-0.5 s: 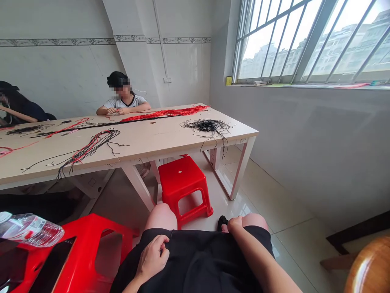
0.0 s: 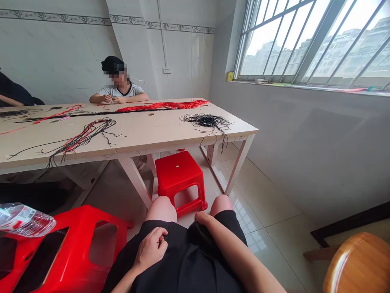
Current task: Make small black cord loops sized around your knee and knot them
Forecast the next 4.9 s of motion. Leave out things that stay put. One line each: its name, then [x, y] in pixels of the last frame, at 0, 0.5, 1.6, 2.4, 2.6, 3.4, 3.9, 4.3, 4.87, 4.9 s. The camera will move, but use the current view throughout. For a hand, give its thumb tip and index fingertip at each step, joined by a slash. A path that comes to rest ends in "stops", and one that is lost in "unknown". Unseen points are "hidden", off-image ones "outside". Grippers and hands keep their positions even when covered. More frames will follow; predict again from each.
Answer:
short black cord: hidden hidden [177, 227] [179, 228] [182, 223] [176, 230] [173, 217] [173, 203] stops
left hand: [161, 240]/[167, 235] [162, 232]/[164, 228] [177, 234]/[175, 224] [180, 229]/[177, 223] [182, 229]/[179, 221] [177, 233]/[176, 224] [161, 219]/[157, 215] [158, 210]/[155, 209] stops

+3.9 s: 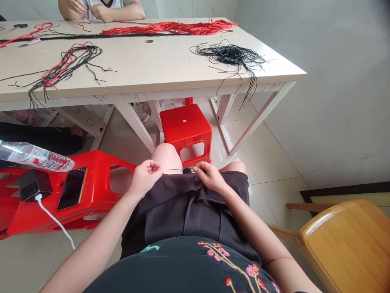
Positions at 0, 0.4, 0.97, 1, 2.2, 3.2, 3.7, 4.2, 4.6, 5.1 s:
short black cord: [175, 170] [175, 156] [178, 155] [177, 156] [171, 163] [174, 163] [168, 164] [162, 154] stops
left hand: [163, 170]/[158, 167] [160, 162]/[156, 161] [162, 161]/[158, 160] [162, 162]/[157, 160] [161, 162]/[157, 163] [166, 166]/[163, 165] [165, 163]/[159, 162] [162, 155]/[156, 153] [159, 153]/[154, 151] [158, 153]/[154, 151]
right hand: [194, 168]/[197, 174] [192, 148]/[194, 153] [195, 146]/[199, 150] [195, 146]/[199, 150] [173, 174]/[173, 175] [179, 177]/[182, 163] [163, 170]/[172, 153] [163, 144]/[168, 136] [160, 136]/[168, 135] [155, 134]/[166, 144]

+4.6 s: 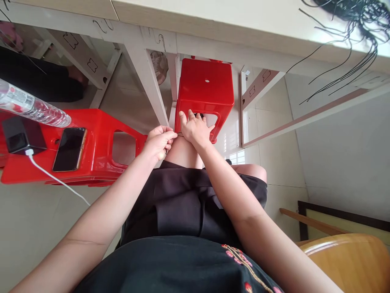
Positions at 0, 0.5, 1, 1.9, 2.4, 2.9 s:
left hand: [177, 136]/[171, 132] [176, 135]/[171, 131] [177, 139]/[174, 134] [176, 136]/[175, 132] [174, 135]/[176, 133] [174, 135]/[174, 122]
right hand: [181, 112]/[190, 111] [176, 107]/[184, 123] [175, 108]/[183, 124] stops

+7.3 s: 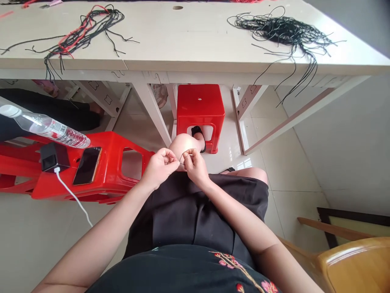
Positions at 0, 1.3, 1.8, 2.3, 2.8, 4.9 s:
short black cord: [182, 160] [179, 156] [177, 158] [175, 148] [174, 144] [167, 143]
left hand: [180, 164]/[174, 160] [171, 159]/[166, 158] [172, 159]/[168, 158] [171, 150]/[166, 146] [170, 147]/[164, 142] [161, 142]/[161, 139]
right hand: [184, 154]/[184, 157] [182, 163]/[182, 163] [169, 167]/[178, 150] [178, 142]/[181, 132] [174, 129]/[179, 127] [168, 129]/[177, 139]

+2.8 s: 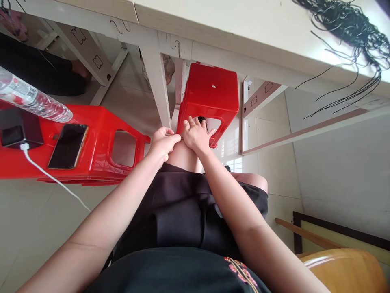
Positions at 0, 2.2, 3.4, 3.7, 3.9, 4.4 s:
short black cord: [182, 138] [173, 134] [170, 135] [173, 136] stops
left hand: [178, 141]/[171, 134] [168, 134]/[167, 129] [163, 136]/[165, 130] [169, 139]/[169, 137] [167, 137]/[167, 130] [167, 135]/[169, 135]
right hand: [186, 120]/[189, 117] [177, 117]/[183, 130] stops

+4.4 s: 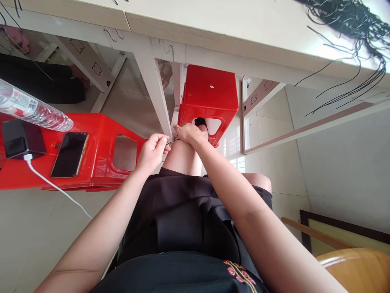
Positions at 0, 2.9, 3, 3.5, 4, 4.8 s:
short black cord: [171, 142] [184, 157] [186, 164] [194, 175] [191, 176] [180, 184]
left hand: [166, 140]/[168, 139] [173, 160]/[162, 153] [174, 169]/[162, 161] [183, 174]/[168, 165] [186, 179]/[173, 171] [181, 183]/[173, 177]

